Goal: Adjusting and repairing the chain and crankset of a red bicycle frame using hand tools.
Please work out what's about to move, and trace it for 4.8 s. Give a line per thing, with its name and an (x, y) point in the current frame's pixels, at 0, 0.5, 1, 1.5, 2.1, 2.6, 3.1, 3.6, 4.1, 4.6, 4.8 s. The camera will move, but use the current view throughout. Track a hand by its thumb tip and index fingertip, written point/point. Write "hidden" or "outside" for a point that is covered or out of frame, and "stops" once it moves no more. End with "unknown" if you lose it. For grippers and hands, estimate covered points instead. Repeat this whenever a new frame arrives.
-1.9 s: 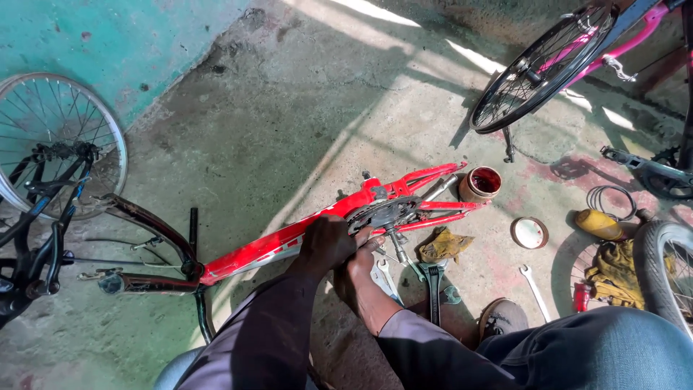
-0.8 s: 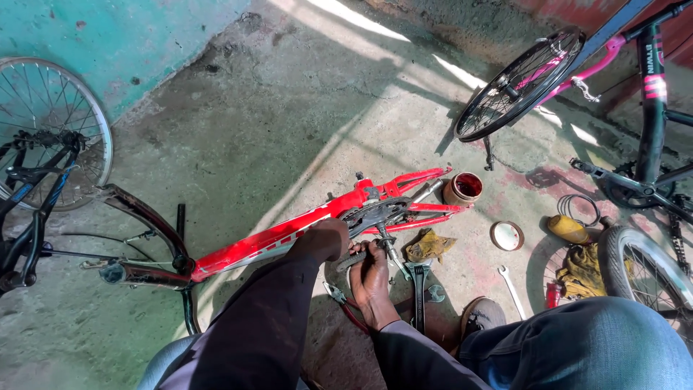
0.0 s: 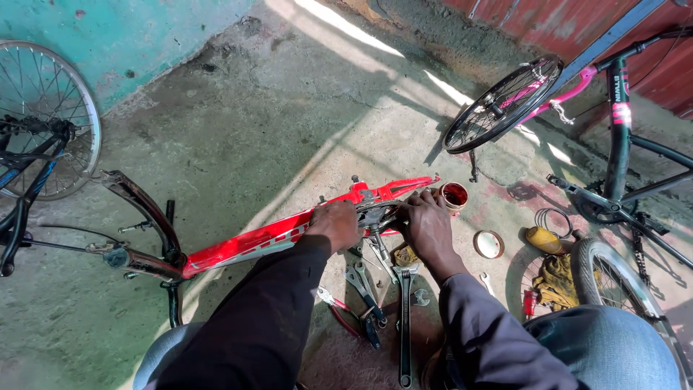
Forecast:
left hand: (356, 232)/(343, 212) (357, 234)/(341, 209) (354, 237)/(335, 216) (352, 242)/(335, 220) (362, 238)/(340, 206) (342, 246)/(320, 206) (345, 247)/(326, 204) (347, 248)/(327, 203) (349, 247)/(327, 204) (348, 243)/(328, 201) (350, 241)/(330, 200)
right hand: (394, 221)/(398, 220) (393, 222)/(403, 214) (382, 237)/(382, 235) (392, 242)/(396, 244) (403, 222)/(416, 226) (387, 218)/(399, 223) (390, 234)/(406, 223) (388, 236)/(405, 226) (384, 237)/(401, 228) (382, 238)/(398, 231) (382, 237)/(394, 230)

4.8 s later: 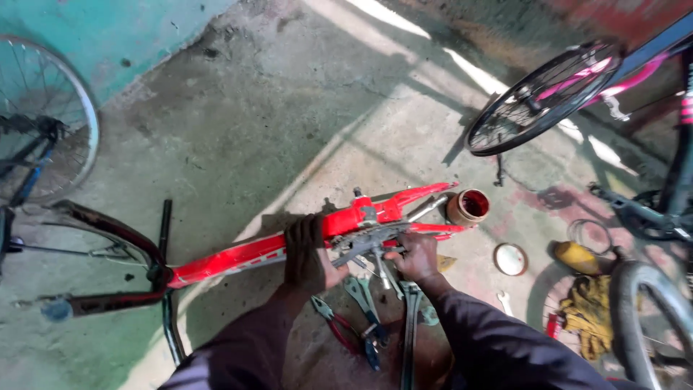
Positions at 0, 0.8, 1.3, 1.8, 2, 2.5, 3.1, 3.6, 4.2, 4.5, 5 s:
red bicycle frame: (272, 246) (276, 254) (236, 287) (235, 292) (238, 291) (244, 302) outside stops
metal crank puller with handle: (383, 266) (384, 262) (389, 268) (390, 271) (392, 269) (391, 276) (380, 276) (371, 274) (380, 269) (389, 268) (372, 287)
dark metal crankset: (370, 237) (370, 237) (370, 237) (370, 237) (370, 237) (370, 237) (370, 237) (375, 247) (373, 255) (378, 252) (385, 245)
left hand: (349, 261)/(327, 214) (349, 260)/(324, 212) (351, 261)/(325, 211) (353, 258)/(326, 212) (352, 260)/(328, 212) (356, 264)/(332, 212) (326, 274)/(321, 260) (331, 223)/(323, 208) (327, 220)/(318, 206) (339, 236)/(332, 212) (346, 240)/(363, 238)
right hand: (386, 258)/(403, 247) (384, 250)/(403, 244) (380, 293)/(389, 244) (390, 290)/(384, 268) (394, 288)/(392, 275) (381, 286)/(383, 283) (428, 273)/(393, 261) (442, 279)/(400, 259) (366, 278)/(365, 279) (372, 276)/(383, 273) (397, 285)/(385, 299)

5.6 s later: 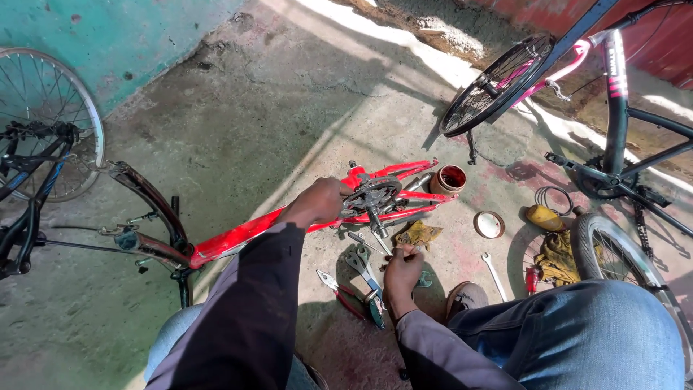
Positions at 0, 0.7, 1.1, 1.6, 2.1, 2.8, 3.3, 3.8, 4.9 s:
metal crank puller with handle: (383, 242) (379, 237) (380, 231) (385, 248) (379, 234) (381, 243) (375, 230) stops
left hand: (335, 200)/(351, 198) (337, 203)/(351, 203) (344, 203)/(348, 202) (345, 194)/(344, 207) (345, 196)/(350, 205) (345, 193)/(349, 203) (351, 194)/(350, 204) stops
right hand: (395, 246)/(400, 246) (371, 237)/(384, 237) (366, 228)/(374, 238) (412, 252)/(387, 277) (408, 246)/(406, 253) (417, 248)/(382, 250) (406, 238)/(401, 245) (396, 232)/(380, 227) (402, 237)/(377, 239)

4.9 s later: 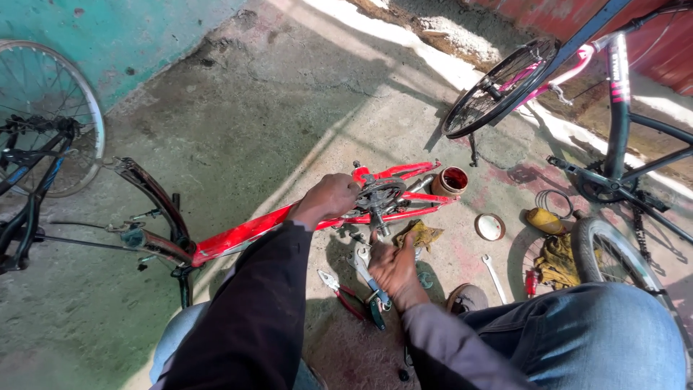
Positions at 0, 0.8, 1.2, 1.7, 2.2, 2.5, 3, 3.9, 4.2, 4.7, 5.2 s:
red bicycle frame: (277, 220) (277, 220) (277, 220) (277, 220) (277, 220) (277, 220) (277, 220) (300, 199) (312, 187) (299, 199) (282, 220)
metal crank puller with handle: (382, 230) (375, 223) (378, 227) (380, 227) (375, 238) (375, 239) (381, 225) (388, 224) (386, 216) (386, 216) (383, 231)
small yellow rag: (422, 235) (422, 235) (422, 235) (422, 235) (422, 235) (422, 235) (422, 235) (422, 235) (431, 229) (526, 285) (526, 285)
large adjustable wrench: (406, 337) (406, 337) (406, 337) (406, 337) (406, 337) (406, 337) (406, 337) (406, 337) (406, 337) (400, 297) (401, 301)
left hand: (356, 193)/(352, 204) (353, 196)/(349, 204) (331, 222)/(319, 217) (344, 233)/(340, 219) (339, 222)/(346, 199) (340, 213)/(348, 198) (332, 192)/(344, 201) (350, 187)/(348, 199) (354, 186)/(347, 210) (363, 187)/(357, 185) (366, 192)/(345, 209)
right hand: (405, 237)/(381, 238) (374, 218)/(386, 216) (374, 224)/(385, 221) (374, 222)/(386, 221) (396, 231)/(371, 240) (399, 229)/(391, 235) (402, 230)/(379, 231) (403, 227)/(388, 234) (408, 246)/(407, 241) (416, 259)/(431, 253) (366, 235)/(391, 225)

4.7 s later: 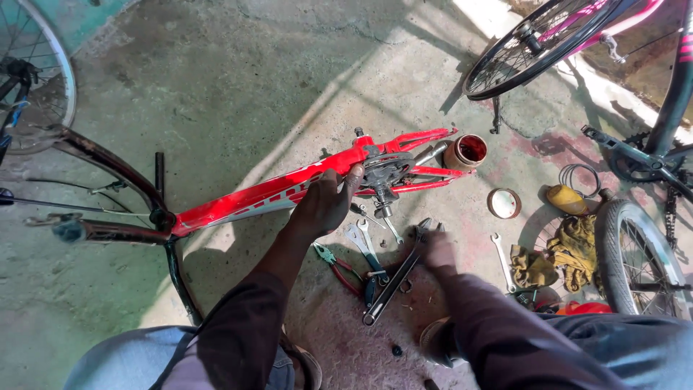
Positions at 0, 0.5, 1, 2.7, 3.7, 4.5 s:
red bicycle frame: (271, 194) (260, 210) stops
metal crank puller with handle: (382, 208) (378, 225) (376, 215) (382, 216) (386, 213) (358, 222)
left hand: (357, 174)/(349, 170) (359, 180)/(337, 194) (352, 177)/(342, 196) stops
right hand: (417, 240)/(434, 234) (359, 224)/(390, 213) (399, 208)/(383, 213) (403, 220)/(375, 221) (413, 210)/(381, 218) (395, 202)/(372, 212)

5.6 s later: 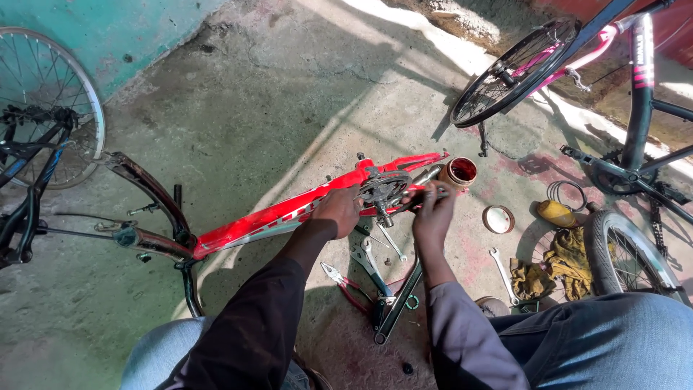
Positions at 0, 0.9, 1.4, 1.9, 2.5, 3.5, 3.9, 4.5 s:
red bicycle frame: (281, 214) (281, 214) (287, 215) (289, 209) (293, 197) (284, 214) stops
metal crank puller with handle: (396, 211) (400, 205) (396, 216) (397, 211) (388, 220) stops
left hand: (360, 200)/(356, 191) (372, 177)/(362, 195) (381, 194)/(367, 180) (384, 184)/(377, 177) (391, 180)/(380, 176) (349, 227)/(343, 220) (348, 225)/(344, 217) (354, 221)/(335, 219)
right hand: (433, 188)/(436, 187) (407, 210)/(403, 189) (409, 215)/(417, 207) (401, 213)/(415, 206) (390, 222)/(393, 215) (367, 230)/(363, 225) (367, 222)/(366, 217) (380, 231)/(377, 230)

